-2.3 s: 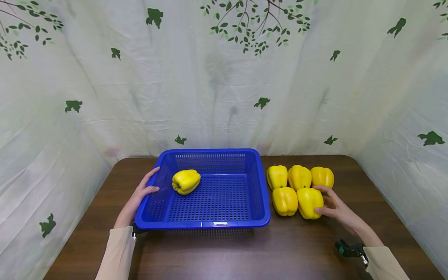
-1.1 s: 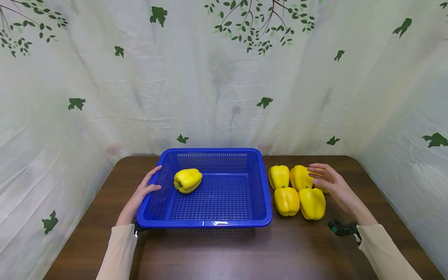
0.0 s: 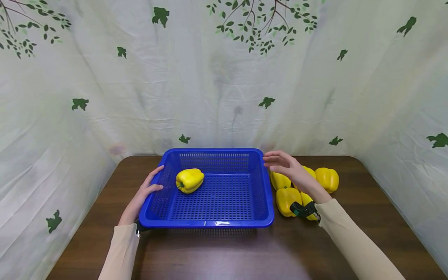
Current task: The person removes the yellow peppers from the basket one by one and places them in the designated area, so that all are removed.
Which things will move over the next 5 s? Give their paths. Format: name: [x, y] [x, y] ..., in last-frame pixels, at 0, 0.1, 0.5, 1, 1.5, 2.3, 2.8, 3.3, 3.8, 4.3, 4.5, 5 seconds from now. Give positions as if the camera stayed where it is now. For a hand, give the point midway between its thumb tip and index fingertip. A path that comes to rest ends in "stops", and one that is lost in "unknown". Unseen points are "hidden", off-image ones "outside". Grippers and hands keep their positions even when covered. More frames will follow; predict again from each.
yellow bell pepper: [190, 180] [190, 180] [190, 180] [190, 180] [190, 180] [190, 180] [190, 180] [189, 181] [184, 188] [183, 188] [182, 191] [181, 194]
right hand: [261, 161] [257, 160] [237, 157] [219, 158] [207, 161] [194, 169] [191, 171] [188, 175] [188, 181] [180, 183] [178, 184] [176, 187]

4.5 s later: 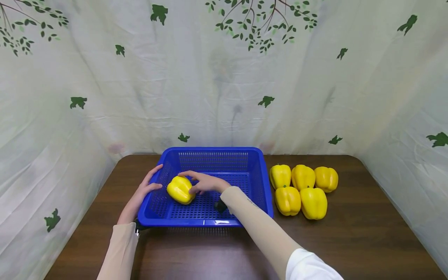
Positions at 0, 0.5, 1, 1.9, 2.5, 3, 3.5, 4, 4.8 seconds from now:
yellow bell pepper: [181, 190] [180, 193] [180, 193] [196, 182] [209, 173] [220, 170] [233, 169] [243, 168] [264, 166]
right hand: [177, 184] [174, 186] [174, 187] [191, 174] [204, 166] [216, 162] [229, 161] [240, 160] [262, 159]

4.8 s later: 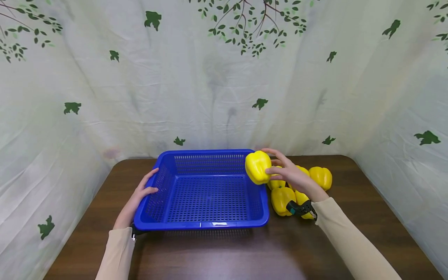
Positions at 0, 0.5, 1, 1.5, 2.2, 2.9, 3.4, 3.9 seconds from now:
yellow bell pepper: [258, 167] [270, 168] [287, 170] [303, 175] [321, 180] [334, 190] [334, 199] [334, 203]
right hand: [257, 160] [269, 161] [286, 164] [303, 167] [322, 173] [335, 183] [334, 192] [332, 197]

